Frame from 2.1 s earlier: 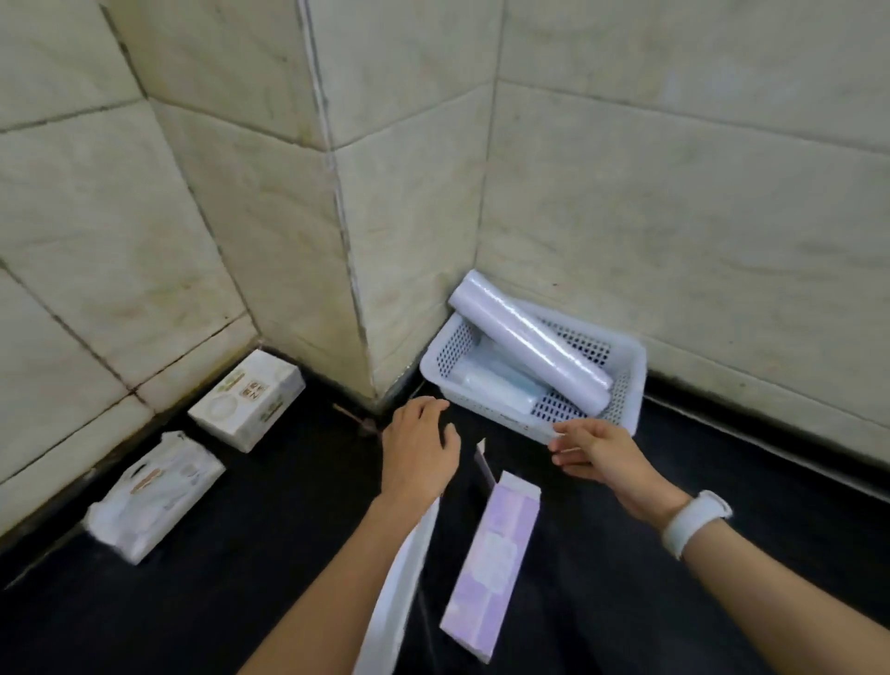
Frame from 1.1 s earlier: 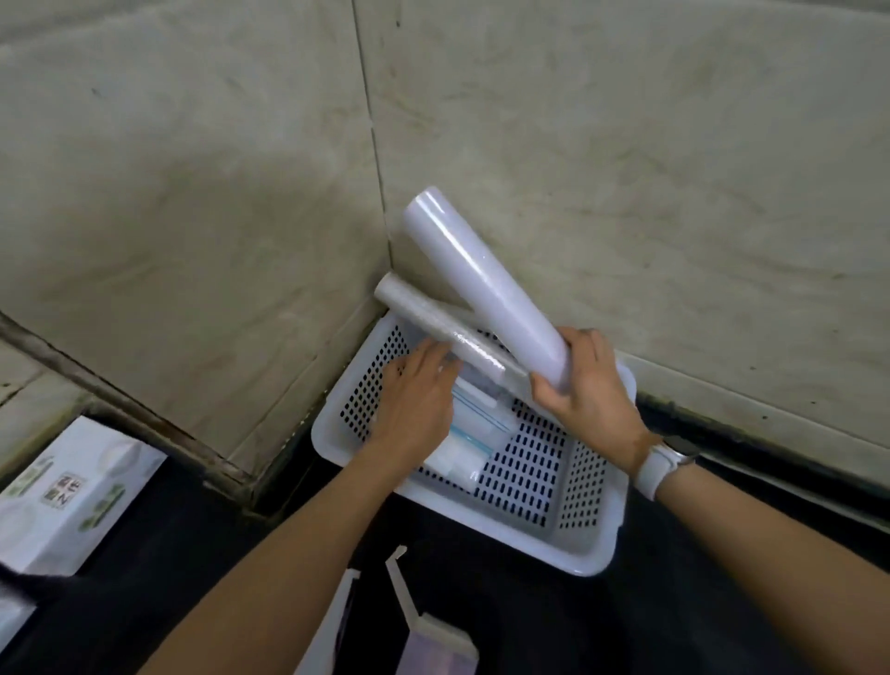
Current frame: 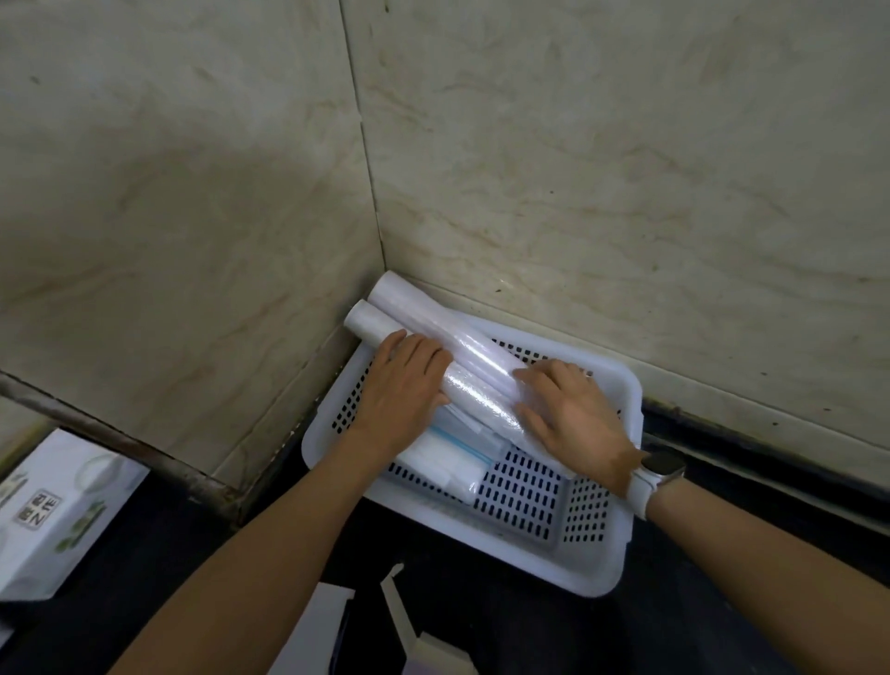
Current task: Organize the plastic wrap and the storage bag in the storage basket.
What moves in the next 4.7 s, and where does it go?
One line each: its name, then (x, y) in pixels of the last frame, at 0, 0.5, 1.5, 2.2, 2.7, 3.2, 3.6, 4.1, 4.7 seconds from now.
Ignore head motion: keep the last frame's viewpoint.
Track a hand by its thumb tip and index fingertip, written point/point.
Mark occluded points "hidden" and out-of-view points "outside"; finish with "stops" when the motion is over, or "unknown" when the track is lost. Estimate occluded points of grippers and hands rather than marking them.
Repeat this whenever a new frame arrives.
thick lavender-white plastic wrap roll: (462, 338) (461, 342) (477, 359) stops
folded clear storage bag bundle: (470, 427) (470, 427) (445, 424) (433, 430) (438, 436) (441, 442) (447, 447) (453, 451) (440, 426)
left hand: (442, 415)/(439, 373) (411, 420)/(413, 391) (398, 451)/(382, 471) (398, 450)/(382, 470) (417, 467)/(426, 435) (409, 434)/(408, 362) (412, 435)/(427, 429) (421, 442)/(419, 407) (416, 420)/(417, 421)
right hand: (515, 407)/(515, 369) (505, 432)/(506, 390) (489, 483)/(452, 446) (506, 477)/(453, 441) (483, 487)/(457, 446) (508, 497)/(467, 458) (511, 499)/(470, 459) (501, 457)/(492, 453) (463, 433)/(457, 424)

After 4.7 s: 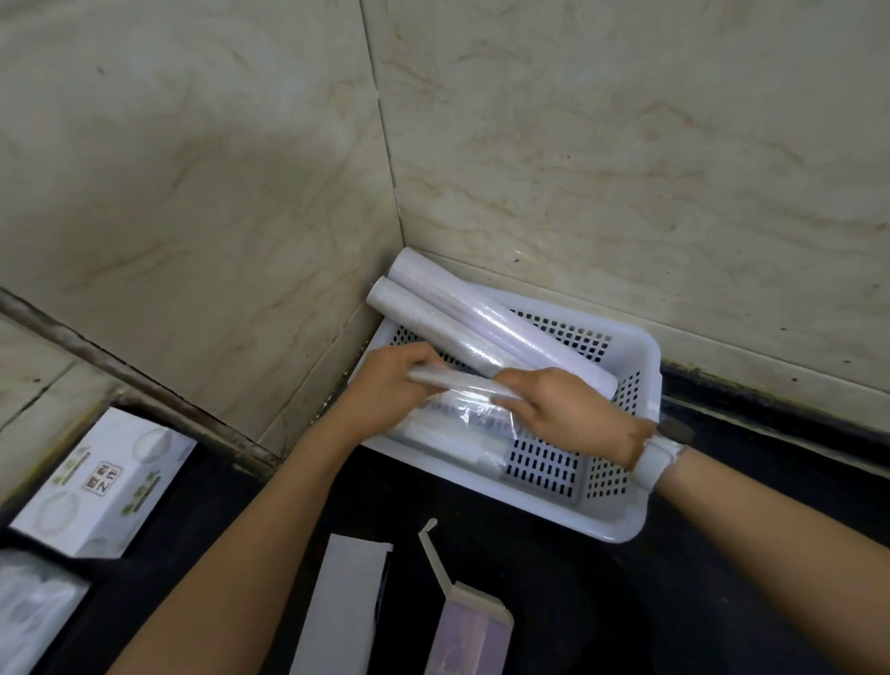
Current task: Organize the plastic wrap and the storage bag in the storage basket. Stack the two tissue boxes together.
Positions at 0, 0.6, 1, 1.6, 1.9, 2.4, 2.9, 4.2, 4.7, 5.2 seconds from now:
folded clear storage bag bundle: (466, 391) (473, 398) (482, 394) (445, 426) (445, 425) (443, 418) (429, 418) hidden hidden (460, 386)
soft white tissue pack: (33, 605) (33, 605) (33, 605) (33, 605) (33, 605) (33, 605) (33, 605) outside (99, 458) (105, 448)
left hand: (443, 386)/(444, 385) (433, 387)/(432, 358) (433, 383)/(435, 361) (409, 428)/(415, 412) (429, 430)/(415, 434) (429, 432)/(420, 426) (377, 437)/(387, 411) outside (79, 550)/(3, 534) (72, 541)/(1, 514)
right hand: (489, 396)/(482, 389) (525, 367)/(512, 364) (544, 367)/(534, 364) (465, 429)/(461, 421) (467, 439)/(441, 397) (474, 454)/(446, 417) (453, 434)/(436, 405) outside (82, 452)/(76, 413) (98, 487)/(54, 441)

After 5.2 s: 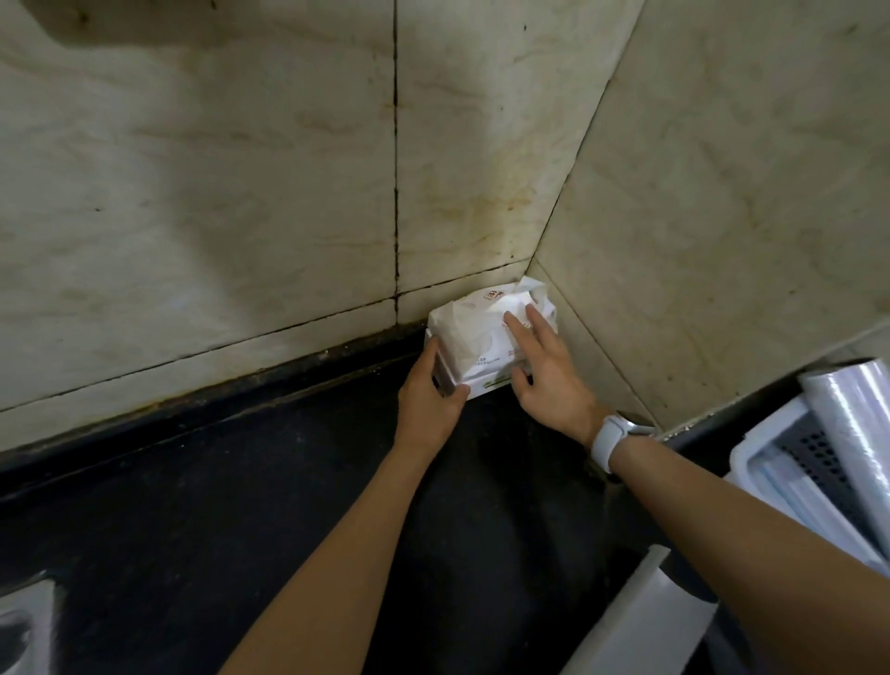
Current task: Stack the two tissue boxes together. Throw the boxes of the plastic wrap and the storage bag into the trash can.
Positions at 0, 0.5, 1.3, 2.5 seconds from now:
soft white tissue pack: (487, 328) (496, 313) (496, 313) hidden
long white plastic wrap box: (642, 623) (642, 623) outside hidden
left hand: (468, 386)/(433, 331) (537, 565)/(510, 517) outside unknown
right hand: (515, 364)/(510, 310) (642, 558)/(631, 516) outside unknown

